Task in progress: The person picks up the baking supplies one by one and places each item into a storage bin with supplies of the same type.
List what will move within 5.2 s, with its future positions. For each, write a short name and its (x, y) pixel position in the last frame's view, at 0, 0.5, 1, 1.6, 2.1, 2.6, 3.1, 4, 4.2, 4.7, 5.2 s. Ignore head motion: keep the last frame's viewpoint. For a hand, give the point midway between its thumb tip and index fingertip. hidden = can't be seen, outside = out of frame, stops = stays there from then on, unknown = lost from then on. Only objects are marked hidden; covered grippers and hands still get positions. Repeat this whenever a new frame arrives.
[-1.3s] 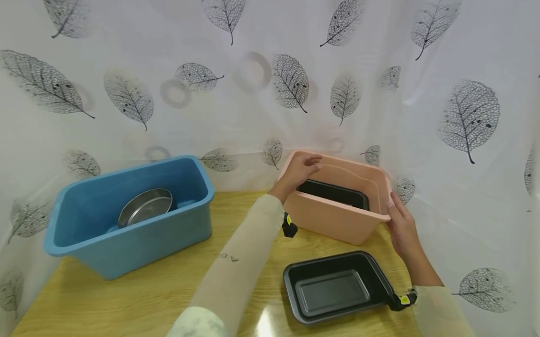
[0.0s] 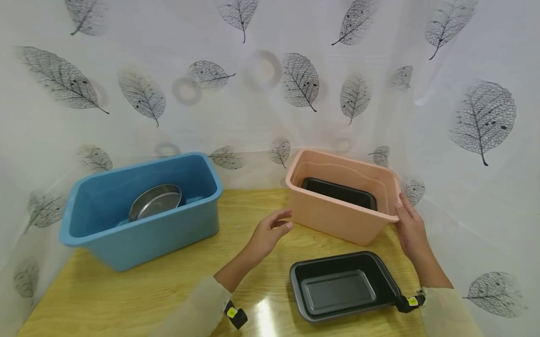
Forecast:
black rectangular loaf pan: (344, 286) (344, 286) (345, 286) (344, 286) (341, 282) (332, 274) (327, 269) (315, 242) (317, 232) (326, 204) (334, 184)
left hand: (292, 218) (292, 255) (299, 279) (305, 286) (298, 270) (289, 257) (285, 255) (264, 228) (265, 218) (273, 189) (287, 166)

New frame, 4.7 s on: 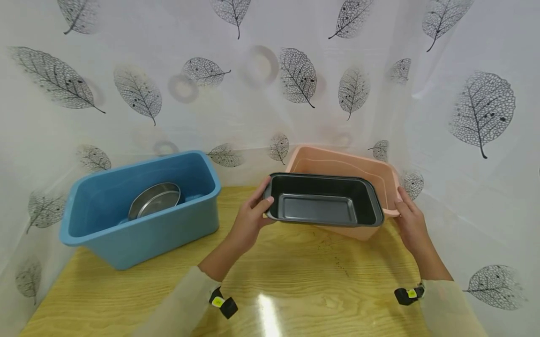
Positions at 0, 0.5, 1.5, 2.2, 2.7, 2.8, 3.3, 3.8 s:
black rectangular loaf pan: (323, 200) (332, 180) (342, 179) (345, 179) (342, 183) (341, 184) (339, 191) (339, 191)
left hand: (270, 186) (284, 163) (316, 150) (326, 151) (324, 156) (323, 156) (323, 153) (320, 157)

